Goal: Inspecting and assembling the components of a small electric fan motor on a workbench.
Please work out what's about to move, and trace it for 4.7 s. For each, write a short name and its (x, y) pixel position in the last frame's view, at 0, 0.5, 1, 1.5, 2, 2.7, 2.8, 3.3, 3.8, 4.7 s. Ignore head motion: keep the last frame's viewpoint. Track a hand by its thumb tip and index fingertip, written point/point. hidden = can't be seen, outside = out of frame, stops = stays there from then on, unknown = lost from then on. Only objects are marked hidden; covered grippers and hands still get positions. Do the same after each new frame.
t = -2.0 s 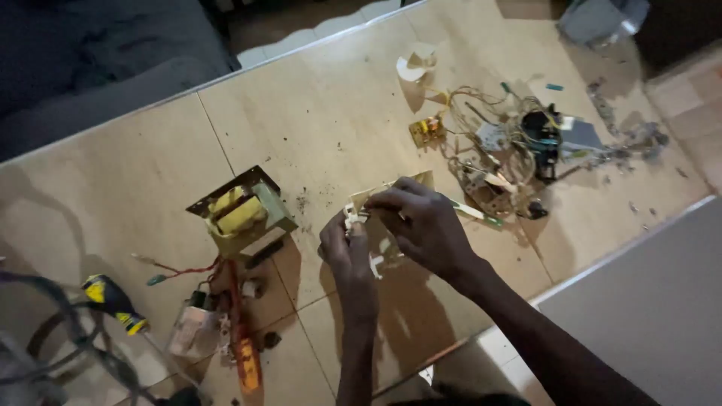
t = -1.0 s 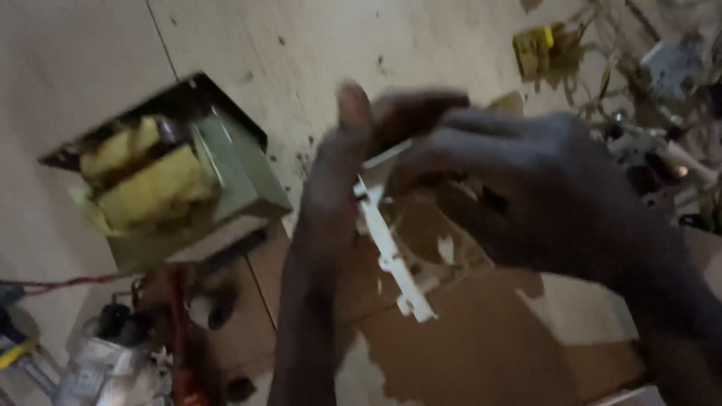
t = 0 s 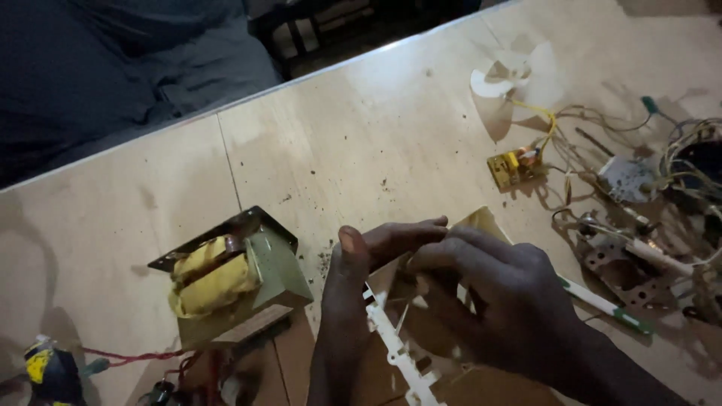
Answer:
cream plastic fan housing: (440, 310) (434, 313) (427, 313) (420, 317) (422, 316) (415, 316) stops
left hand: (346, 225)/(442, 238) (351, 234)/(431, 237) (344, 236)/(423, 234) (340, 237)/(432, 236) (355, 234)/(434, 238) (338, 234)/(434, 241) (341, 234)/(434, 241) (334, 235)/(432, 242) (344, 235)/(437, 242) (345, 239)/(436, 241)
right hand: (422, 276)/(414, 268) (413, 276)/(400, 272) (409, 278)/(396, 274) (411, 286)/(398, 269) (411, 281)/(398, 269) (416, 280)/(405, 271) (418, 283)/(409, 269) (417, 282)/(402, 268) (408, 274)/(392, 273) (409, 282)/(398, 268)

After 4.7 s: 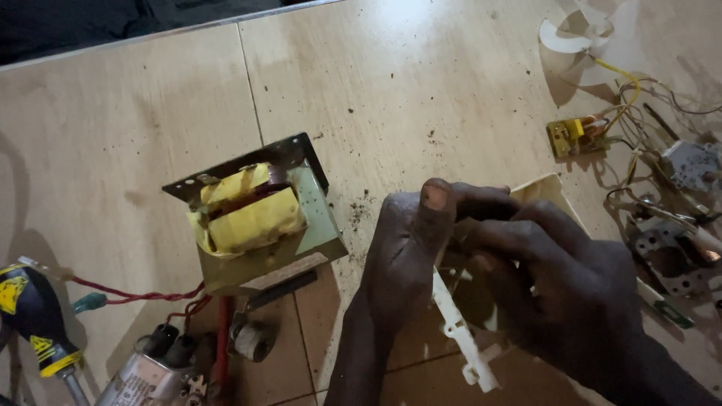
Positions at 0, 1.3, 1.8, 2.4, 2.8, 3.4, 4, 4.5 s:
cream plastic fan housing: (501, 282) (505, 272) (505, 274) (514, 267) (512, 276) (509, 282) (511, 292) (518, 294)
flat metal blade: hidden hidden hidden hidden hidden (484, 236) (478, 247) (512, 237)
left hand: (441, 186)/(517, 204) (439, 178)/(512, 199) (438, 181)/(509, 196) (447, 171)/(517, 189) (447, 182)/(511, 197) (440, 175)/(524, 202) (459, 186)/(529, 201) (448, 184)/(526, 190)
right hand: (478, 247)/(466, 229) (479, 241)/(461, 225) (473, 246)/(463, 234) (480, 243)/(464, 238) (514, 224)/(503, 226) (532, 255)/(510, 244) (495, 245)/(494, 233) (550, 204)/(553, 195)

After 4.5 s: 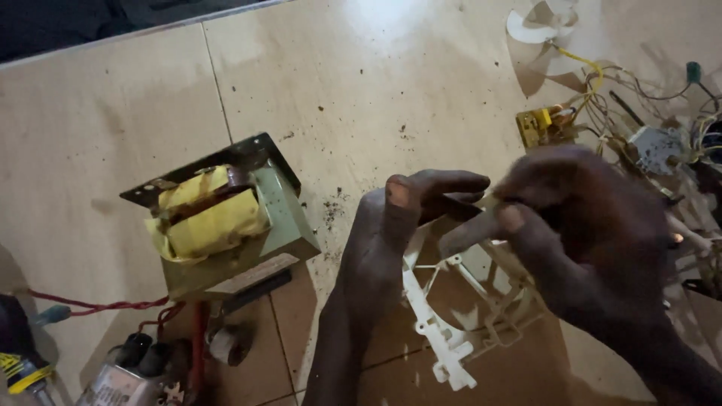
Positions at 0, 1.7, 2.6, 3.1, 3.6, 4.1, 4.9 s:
cream plastic fan housing: (476, 288) (539, 301) stops
flat metal blade: (474, 231) (596, 386) outside (672, 389) outside outside hidden
small metal motor rotor: (228, 344) (228, 344) (228, 344) (269, 398) outside outside hidden
left hand: (394, 183)/(483, 184) (252, 355)/(361, 291) outside outside/(204, 397) outside outside unknown
right hand: (508, 197)/(511, 187) (595, 389)/(595, 360) (657, 380)/(660, 372) (653, 379)/(657, 376) outside outside unknown

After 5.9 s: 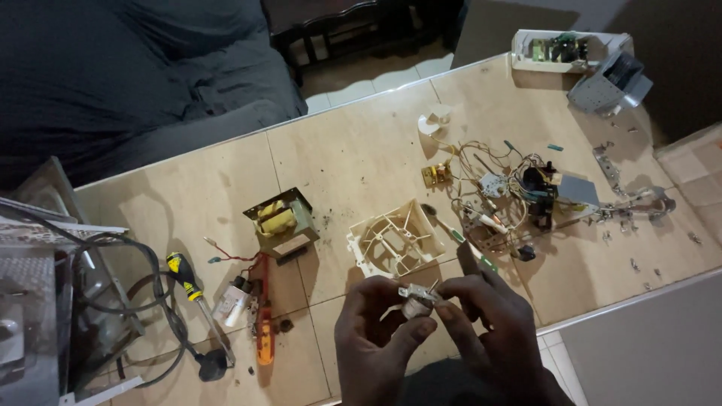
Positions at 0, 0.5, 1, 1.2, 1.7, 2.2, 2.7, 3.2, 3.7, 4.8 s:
flat metal blade: (468, 262) (483, 243) (467, 261) (452, 270) (455, 290) (438, 290) stops
small metal motor rotor: (416, 307) (418, 304) (431, 309) (429, 309) (369, 307) (371, 295) (344, 311) (324, 353) (364, 296) (396, 239)
small metal bearing bracket: (421, 295) (432, 297) (444, 301) (447, 301) (384, 304) (381, 294) (355, 310) (336, 343) (374, 291) hidden
white plastic fan propeller: (434, 121) (434, 121) (434, 121) (434, 121) (434, 121) (434, 121) (434, 121) (469, 94) (497, 282) (486, 299)
left hand: (434, 317)/(401, 292) (421, 311)/(410, 295) (442, 322)/(429, 300) (448, 326)/(425, 282) (382, 314)/(372, 293) (381, 304)/(370, 282) (353, 321)/(334, 305) (333, 350)/(324, 341) (376, 303)/(361, 285) (411, 250)/(397, 240)
right hand: (442, 302)/(438, 297) (458, 290)/(452, 275) (459, 300)/(454, 307) (458, 301)/(448, 321) (454, 318)/(453, 321) (453, 322)/(445, 326) (499, 166)/(490, 165) (446, 109)/(459, 80) (503, 294)/(488, 257) (484, 303)/(486, 293)

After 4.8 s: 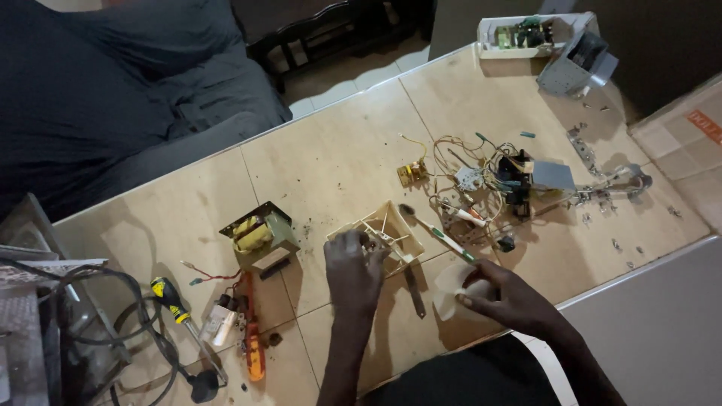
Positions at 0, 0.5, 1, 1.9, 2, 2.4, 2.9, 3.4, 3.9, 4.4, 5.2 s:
cream plastic fan housing: (376, 245) (376, 245) (376, 245) (379, 255) (381, 260) (373, 275) (376, 272) (373, 265) (373, 258) (371, 264) (381, 288)
small metal motor rotor: (368, 241) (368, 242) (368, 241) (381, 254) (384, 260) (378, 271) (380, 269) (383, 268) (387, 262) (384, 266) (392, 283)
white plastic fan propeller: (463, 292) (462, 288) (457, 283) (424, 289) stops
left hand: (384, 251)/(369, 242) (375, 253)/(364, 237) (350, 248)/(318, 252) (358, 262)/(357, 267) (357, 266)/(361, 266) (365, 261)/(353, 286) (361, 268)/(348, 269) (355, 268)/(351, 269) (394, 303)/(350, 272) (361, 293)/(347, 273) (376, 289)/(378, 271)
right hand: (459, 297)/(462, 285) (460, 296)/(458, 283) (458, 296)/(459, 285) (405, 268)/(389, 247) (397, 270)/(376, 253) (383, 274)/(376, 266) (379, 277)/(381, 263) (382, 278)/(388, 256) (386, 277)/(398, 256) (387, 280)/(396, 262) (398, 295)/(397, 271)

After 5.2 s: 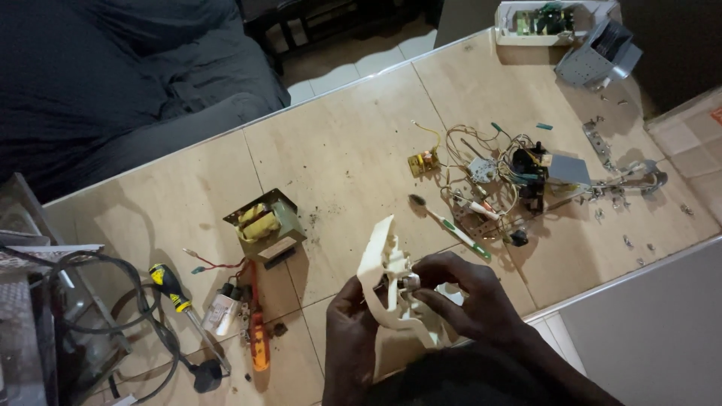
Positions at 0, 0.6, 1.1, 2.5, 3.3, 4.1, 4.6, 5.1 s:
cream plastic fan housing: (397, 284) (399, 295) (409, 303) (396, 308) (367, 301) (363, 294) (365, 291) (363, 287)
small metal motor rotor: (411, 281) (405, 288) (412, 293) (405, 299) (416, 263) (416, 263) (416, 263) hidden
small metal bearing bracket: hidden hidden hidden (397, 297) hidden (384, 280) (440, 248) (392, 271)
left hand: (394, 287)/(394, 267) (397, 305)/(392, 280) (396, 308)/(403, 291) (388, 308)/(377, 281) (356, 297)/(351, 280) (361, 304)/(345, 279) (354, 296)/(353, 276) (351, 297)/(352, 271)
right hand: (418, 293)/(416, 268) (409, 303)/(407, 282) (414, 298)/(421, 307) (408, 301)/(394, 295) (443, 249)/(440, 246) (381, 294)/(384, 272) (435, 267)/(445, 250) (400, 291)/(395, 260)

